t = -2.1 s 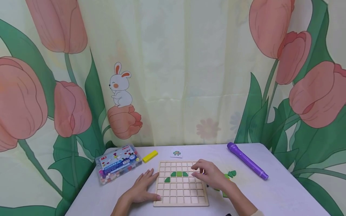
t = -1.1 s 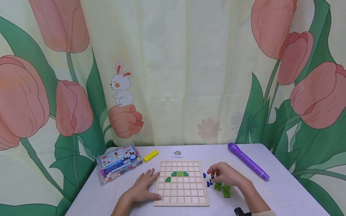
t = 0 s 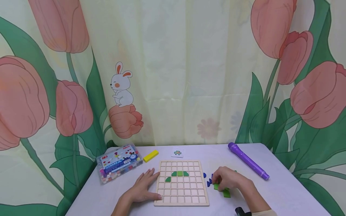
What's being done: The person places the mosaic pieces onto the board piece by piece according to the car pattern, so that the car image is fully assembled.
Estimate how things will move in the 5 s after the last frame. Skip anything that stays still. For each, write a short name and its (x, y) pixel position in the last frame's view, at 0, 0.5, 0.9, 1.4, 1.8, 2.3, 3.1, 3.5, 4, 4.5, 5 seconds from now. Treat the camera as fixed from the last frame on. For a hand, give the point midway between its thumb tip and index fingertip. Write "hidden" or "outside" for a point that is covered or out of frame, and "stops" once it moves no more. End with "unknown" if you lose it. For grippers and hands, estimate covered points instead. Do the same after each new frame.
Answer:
light green square tile: (217, 187) (216, 187) (216, 186) (212, 182) (204, 175) (192, 173) (180, 173) (176, 175) (174, 178) stops
right hand: (218, 189) (218, 189) (218, 189) (214, 184) (204, 175) (193, 173) (181, 173) (177, 175) (174, 178) stops

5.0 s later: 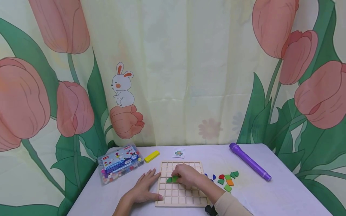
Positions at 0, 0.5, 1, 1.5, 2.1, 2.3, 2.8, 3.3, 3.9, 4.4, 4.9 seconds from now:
right hand: (175, 181) (175, 182) (176, 179) (184, 176) (195, 172) (198, 170) (209, 170) (221, 175) (229, 182) stops

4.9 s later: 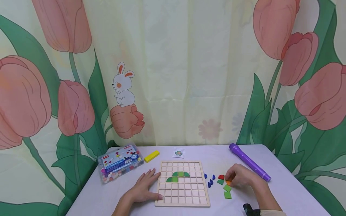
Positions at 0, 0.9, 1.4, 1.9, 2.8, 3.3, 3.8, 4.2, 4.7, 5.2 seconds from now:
orange square tile: (229, 183) (229, 182) (229, 182) (223, 175) (207, 165) (198, 166) (191, 170) (187, 173) (183, 175) (181, 179)
right hand: (230, 184) (231, 184) (230, 185) (224, 177) (208, 165) (198, 165) (191, 170) (187, 173) (183, 176) (181, 178)

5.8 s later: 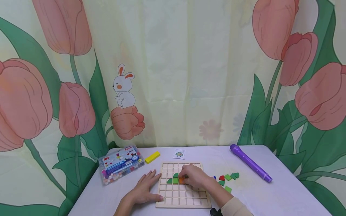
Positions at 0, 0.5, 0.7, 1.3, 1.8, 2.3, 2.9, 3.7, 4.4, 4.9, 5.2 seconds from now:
right hand: (181, 182) (182, 182) (182, 183) (189, 176) (196, 171) (203, 170) (213, 172) (224, 179) stops

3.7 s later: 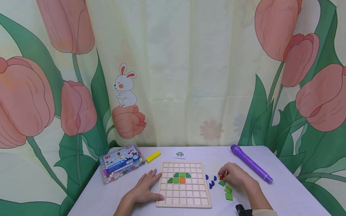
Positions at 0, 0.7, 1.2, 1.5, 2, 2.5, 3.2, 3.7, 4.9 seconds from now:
red quarter-circle tile: (222, 178) (221, 177) (221, 176) (221, 177) (215, 169) (204, 170) (192, 171) (191, 176) (189, 180)
right hand: (224, 179) (222, 178) (222, 179) (222, 179) (216, 171) (206, 171) (193, 173) (191, 178) (190, 183)

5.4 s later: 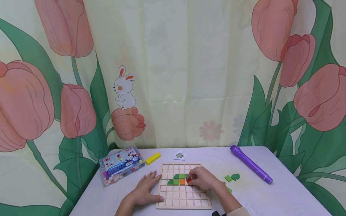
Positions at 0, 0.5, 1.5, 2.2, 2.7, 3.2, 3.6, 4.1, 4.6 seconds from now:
right hand: (190, 184) (190, 183) (189, 183) (200, 174) (211, 171) (217, 176) (222, 184) stops

